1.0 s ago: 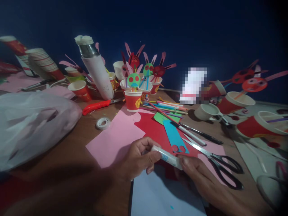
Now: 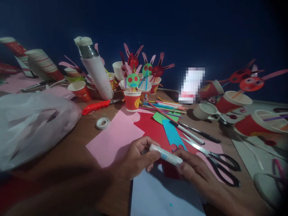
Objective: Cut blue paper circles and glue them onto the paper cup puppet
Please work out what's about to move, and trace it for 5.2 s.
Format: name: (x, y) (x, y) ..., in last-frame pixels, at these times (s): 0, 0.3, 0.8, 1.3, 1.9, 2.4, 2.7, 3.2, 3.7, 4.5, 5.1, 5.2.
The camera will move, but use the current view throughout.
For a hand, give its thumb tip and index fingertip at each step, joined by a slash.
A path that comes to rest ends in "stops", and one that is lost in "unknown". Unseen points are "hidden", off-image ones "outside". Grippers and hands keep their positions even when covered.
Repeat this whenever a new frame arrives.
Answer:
white glue stick: (166, 155) (166, 157) (165, 155) (173, 161) (198, 149) (181, 152) (178, 153) (176, 152) (175, 152) (176, 150) (180, 149) (180, 149)
left hand: (161, 153)/(157, 151) (162, 155)/(158, 152) (162, 154)/(158, 151) (165, 162)/(162, 152) (148, 155)/(159, 155) (154, 160)/(160, 159) (154, 159)/(159, 158) (154, 158)/(157, 160) (156, 159)/(159, 162) (158, 160)/(159, 163) stops
right hand: (176, 161)/(177, 172) (176, 152)/(183, 182) (177, 153)/(181, 180) (175, 175)/(168, 157) (200, 143)/(192, 146) (177, 154)/(176, 150) (173, 154)/(173, 151) (170, 155)/(171, 151) (168, 153)/(171, 151) (167, 153)/(171, 151) (172, 152)/(174, 150) (173, 151)/(176, 150)

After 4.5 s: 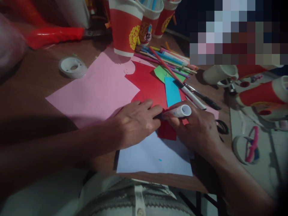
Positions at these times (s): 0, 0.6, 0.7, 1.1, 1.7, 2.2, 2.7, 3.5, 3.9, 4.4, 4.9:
white glue stick: (177, 112) (184, 110) (185, 110) (177, 112) (179, 111) (199, 106) (187, 110) (164, 111) (166, 110) (173, 108) (178, 102)
left hand: (152, 122)/(151, 125) (153, 122)/(151, 125) (153, 122)/(151, 124) (152, 121)/(151, 125) (153, 123)/(152, 124) (151, 122)/(156, 121) (149, 120)/(148, 122) (144, 124)/(146, 125) (144, 125)/(143, 126) (146, 124)/(144, 126) (146, 125)/(146, 125)
right hand: (166, 115)/(169, 113) (174, 113)/(175, 112) (176, 112)/(177, 112) (169, 114)/(169, 112) (167, 115)/(171, 112) (188, 107)/(188, 106) (178, 113)/(177, 111) (154, 115)/(157, 112) (157, 114)/(160, 113) (162, 113)/(165, 109) (166, 107)/(168, 106)

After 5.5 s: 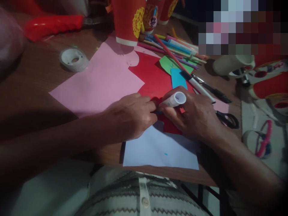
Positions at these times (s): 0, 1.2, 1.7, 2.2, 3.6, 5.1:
white glue stick: (173, 101) (199, 84) (198, 81) (189, 87) (207, 71) (179, 84)
small blue paper circle with black pattern: hidden hidden (174, 100) (167, 107) (160, 102) (153, 89)
left hand: (150, 119)/(148, 122) (149, 115)/(153, 116) (162, 96)/(162, 93) (163, 101)/(162, 103) (160, 97)/(159, 99) (151, 88)/(150, 88)
right hand: (162, 106)/(163, 106) (190, 82)/(182, 94) (205, 66)/(194, 77) (201, 71)/(182, 86) (208, 74)/(202, 65) (180, 89)/(175, 80)

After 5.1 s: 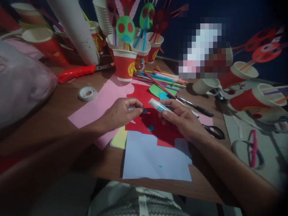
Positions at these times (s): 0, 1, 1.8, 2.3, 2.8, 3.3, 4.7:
white glue stick: (161, 108) (157, 107) (154, 111) (149, 111) stops
left hand: (143, 111)/(143, 111) (143, 111)/(143, 112) (155, 115)/(157, 110) (152, 114)/(152, 107) (151, 114)/(151, 108) stops
right hand: (162, 111)/(159, 105) (159, 109)/(155, 106) (159, 117)/(154, 108) (160, 112)/(161, 130) (163, 115)/(161, 128) (160, 119)/(159, 125) (162, 116)/(161, 126)

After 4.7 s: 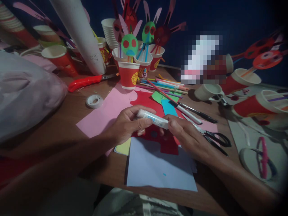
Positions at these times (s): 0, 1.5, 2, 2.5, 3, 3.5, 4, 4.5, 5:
white glue stick: (153, 119) (152, 117) (153, 119) (153, 119) (154, 118) (168, 107) (162, 112) (159, 116) (157, 119)
clear glue stick cap: hidden hidden hidden hidden hidden (142, 119) (141, 109) (143, 112) (142, 116)
left hand: (153, 121)/(153, 115) (152, 118)/(153, 114) (153, 120)/(153, 115) (153, 121)/(153, 115) (153, 120)/(153, 115) (145, 123)/(149, 112) (138, 103)/(147, 104) (142, 105)/(150, 108) (146, 110)/(155, 110)
right hand: (165, 123)/(165, 133) (161, 126)/(162, 126) (164, 123)/(164, 134) (166, 122)/(165, 136) (161, 129)/(160, 127) (177, 112)/(172, 113) (170, 118)/(167, 114) (166, 121)/(164, 116) (162, 125)/(161, 120)

